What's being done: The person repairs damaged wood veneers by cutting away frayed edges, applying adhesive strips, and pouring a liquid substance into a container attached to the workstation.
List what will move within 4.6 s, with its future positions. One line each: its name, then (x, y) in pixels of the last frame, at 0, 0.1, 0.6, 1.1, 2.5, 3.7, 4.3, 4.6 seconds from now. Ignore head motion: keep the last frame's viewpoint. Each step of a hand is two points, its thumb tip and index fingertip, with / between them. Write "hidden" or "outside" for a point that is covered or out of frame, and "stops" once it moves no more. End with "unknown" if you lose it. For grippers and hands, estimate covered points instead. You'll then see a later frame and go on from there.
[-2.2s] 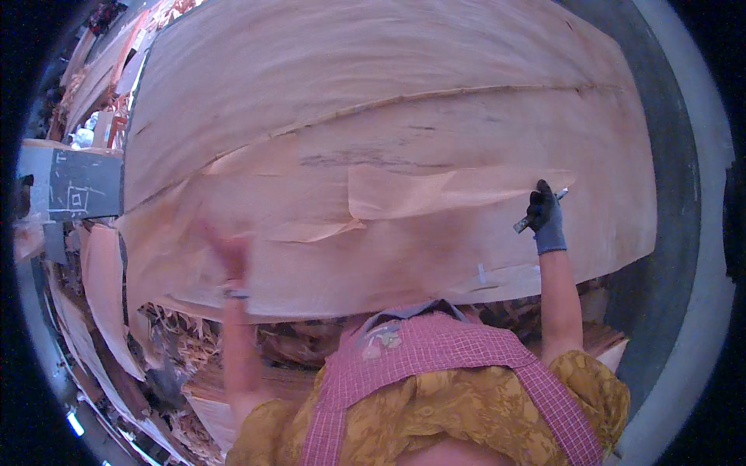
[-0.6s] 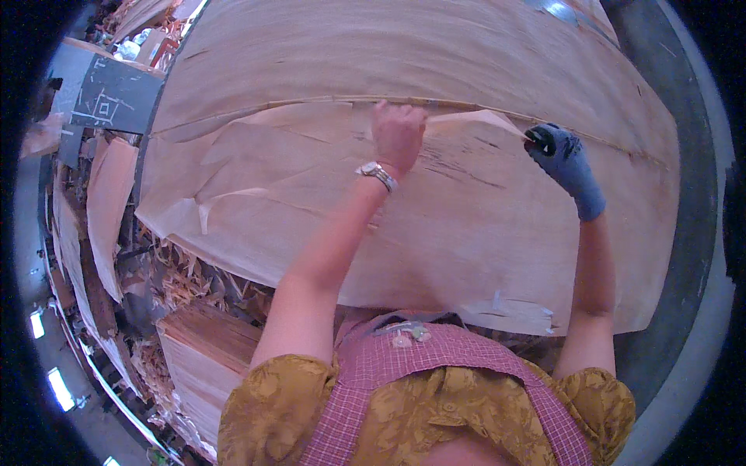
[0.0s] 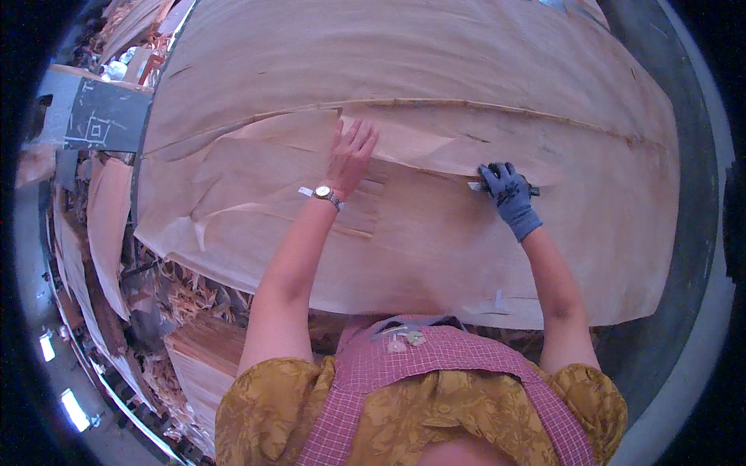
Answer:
dark utility knife: (504, 188) (502, 191) (450, 159) (398, 142) (453, 146) (457, 178) (529, 168) (377, 144)
narrow veneer patch piece: (425, 151) (427, 155) (423, 154) (445, 142) (428, 159) (436, 165) stops
left hand: (365, 147)/(377, 131) (364, 150)/(376, 134) (368, 155)/(370, 134) (370, 148)/(349, 124) (371, 153)/(354, 126) (375, 155)/(346, 127) stops
right hand: (489, 183)/(483, 169) (486, 189)/(481, 173) (440, 166)/(453, 156) (405, 147)/(406, 139) (452, 150)/(450, 152) (462, 183)/(463, 180) (521, 171)/(521, 166) (388, 148)/(388, 143)

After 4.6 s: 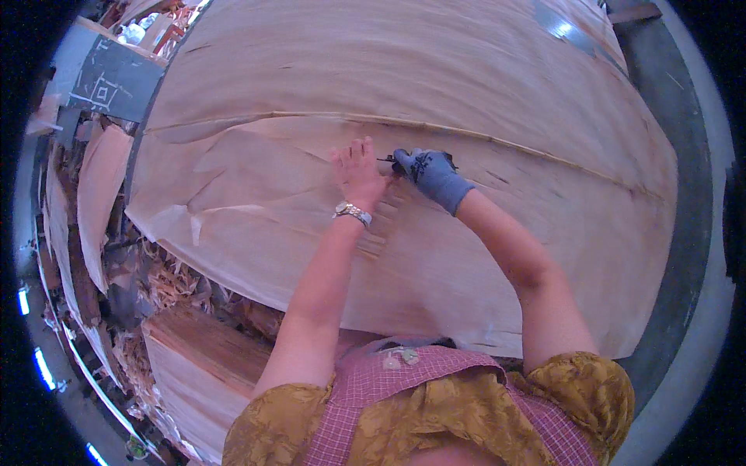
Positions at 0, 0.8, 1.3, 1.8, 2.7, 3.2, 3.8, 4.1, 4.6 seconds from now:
dark utility knife: (396, 162) (516, 217) (548, 237) (521, 263) (488, 206) (475, 222) (480, 243) (453, 244) (444, 256)
narrow veneer patch piece: (437, 182) (437, 182) (437, 182) (437, 182) (419, 177) (427, 188) (435, 185) stops
thin curled veneer offcut strip: hidden hidden hidden (431, 200) (306, 262) stops
short white tape strip: hidden hidden hidden hidden hidden (382, 231) (378, 216) (390, 231) (415, 263)
left hand: (394, 176)/(368, 138) (440, 198)/(432, 182) (437, 194)/(430, 170) (430, 194)/(437, 165) (422, 254)/(428, 225) (447, 228)/(447, 195) (454, 208)/(452, 186) (432, 154)/(437, 151) (426, 155)/(425, 144)
right hand: (406, 168)/(407, 162) (516, 223)/(516, 212) (545, 242)/(549, 235) (515, 269)/(518, 259) (486, 213)/(490, 208) (469, 229)/(467, 217) (464, 250)/(458, 242) (432, 260)/(430, 235) (432, 270)/(421, 262)

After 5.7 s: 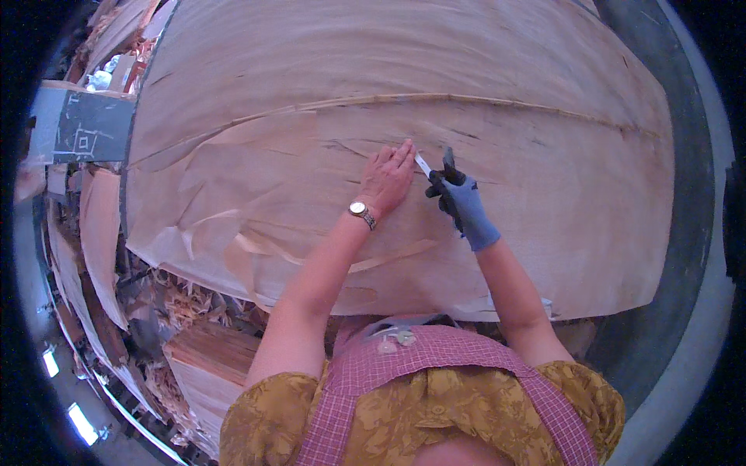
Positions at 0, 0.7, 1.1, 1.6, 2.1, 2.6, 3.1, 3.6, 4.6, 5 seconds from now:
dark utility knife: (450, 167) (508, 198) (529, 188) (408, 144) (425, 155) (233, 207) (267, 257) (170, 266) (95, 163) (129, 67)
wide torn veneer piece: (233, 181) (233, 181) (233, 181) (233, 181) (233, 181) (233, 181) (230, 198) (167, 206) (211, 166) (226, 52)
short white tape strip: (423, 165) (490, 194) (508, 185) (491, 181) (491, 181) hidden hidden hidden hidden hidden
left hand: (409, 172)/(413, 148) (473, 201)/(490, 181) (479, 202)/(493, 177) (383, 180)/(378, 149) (352, 192)/(336, 158) (170, 240)/(139, 223) (156, 237)/(146, 218) (99, 246)/(103, 238) (90, 140)/(97, 137) (102, 92)/(108, 90)
right hand: (436, 174)/(434, 176) (496, 197)/(491, 199) (513, 190)/(508, 191) (394, 156)/(410, 152) (415, 166)/(427, 162) (241, 239)/(233, 206) (260, 254)/(268, 246) (163, 269)/(168, 258) (103, 136)/(105, 143) (127, 65)/(133, 70)

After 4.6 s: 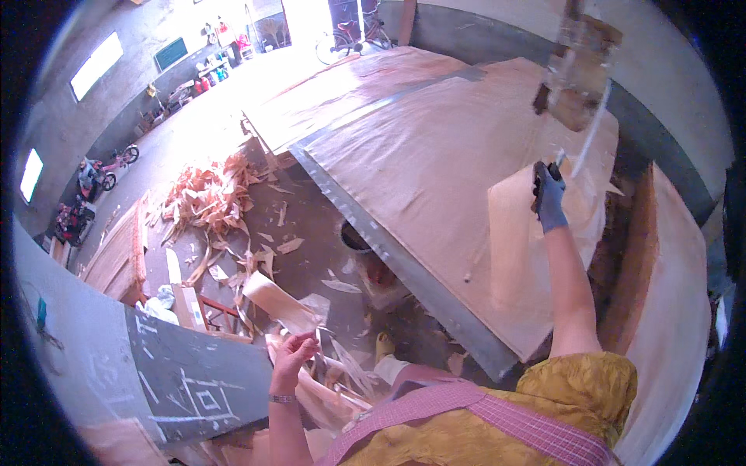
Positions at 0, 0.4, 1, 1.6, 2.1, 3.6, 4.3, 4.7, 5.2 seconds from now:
dark utility knife: (555, 167) (455, 148) (622, 149) (617, 191) (544, 311) (318, 210) (201, 186) (177, 192) (261, 241)
wide torn veneer piece: (515, 227) (477, 154) (478, 161) stops
long white perforated tape strip: (592, 128) (592, 128) (592, 128) (580, 165) (566, 197) hidden (190, 274) (183, 274) (499, 327)
clear plastic bottle: hidden hidden hidden hidden hidden hidden (140, 330) (140, 330) (140, 364)
left hand: (305, 342)/(309, 337) (275, 270)/(280, 269) (327, 178)/(328, 185) (544, 233)/(553, 221) (616, 146)/(610, 162) (291, 203)/(292, 210) (213, 304)/(212, 305) (153, 310)/(143, 309) (142, 366)/(140, 368)
right hand: (532, 162)/(534, 169) (446, 149)/(455, 154) (609, 142)/(604, 138) (605, 192)/(597, 193) (535, 309)/(529, 305) (295, 217)/(304, 207) (170, 203)/(166, 213) (156, 206)/(153, 214) (244, 242)/(243, 241)

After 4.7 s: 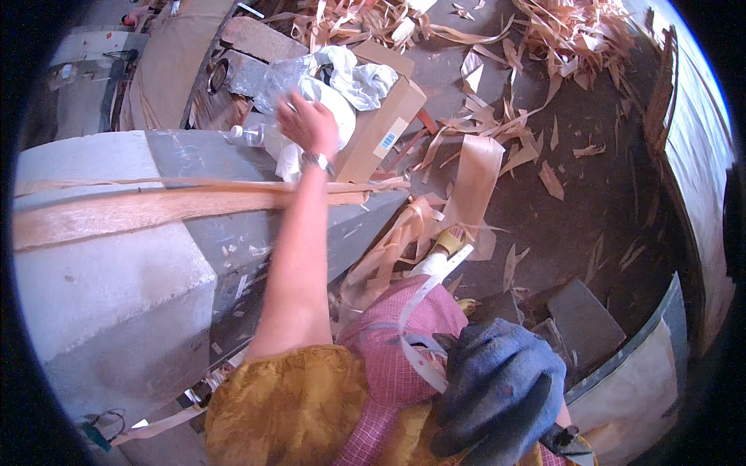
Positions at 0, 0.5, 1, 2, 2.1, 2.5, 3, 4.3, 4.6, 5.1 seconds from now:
dark utility knife: (565, 443) (539, 295) (549, 427) (532, 442) stops
long white perforated tape strip: (406, 317) outside stops
clear plastic bottle: (254, 136) (240, 110) (437, 59) outside outside hidden hidden hidden hidden hidden
left hand: (315, 107)/(296, 92) (237, 125)/(233, 120) (396, 11)/(388, 1) unknown
right hand: (526, 432)/(478, 448) (528, 296)/(533, 280) (551, 426)/(553, 428) outside unknown

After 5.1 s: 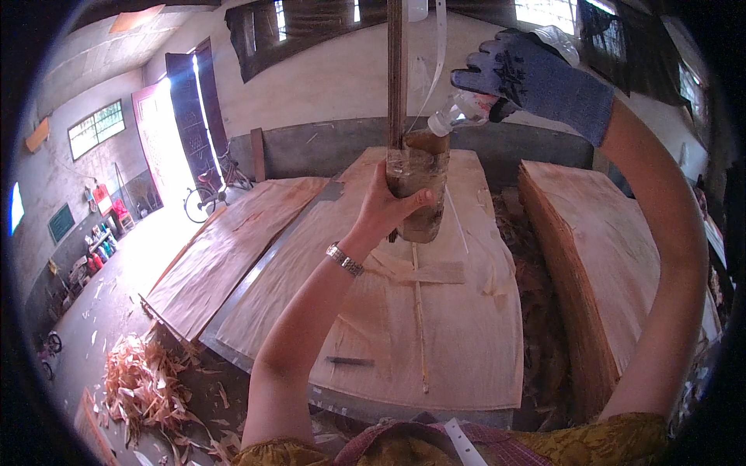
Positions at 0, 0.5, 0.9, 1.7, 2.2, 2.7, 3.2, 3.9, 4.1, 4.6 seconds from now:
dark utility knife: (350, 361) (350, 361) (350, 361) (350, 361) (350, 361) (350, 361) (354, 350) (253, 285) (223, 285) (221, 283)
wide torn veneer piece: (379, 274) (379, 274) (379, 274) (379, 274) (379, 274) (379, 274) (379, 274) (243, 260) (233, 278) (232, 248)
clear plastic bottle: (490, 96) (492, 301) (367, 443) hidden hidden hidden hidden hidden hidden hidden
left hand: (432, 197)/(405, 162) (314, 307)/(311, 292) (310, 432)/(310, 428) outside outside outside (220, 445)/(220, 445) (215, 304)/(219, 305) (235, 276)/(240, 293) (262, 220)/(271, 231)
right hand: (491, 101)/(465, 76) (477, 318)/(501, 283) (361, 453)/(372, 430) (402, 424)/(418, 420) (409, 436)/(417, 436) (351, 379)/(350, 367) (353, 352)/(353, 343) (250, 288)/(257, 287) (219, 289)/(229, 285) (218, 282)/(227, 287)

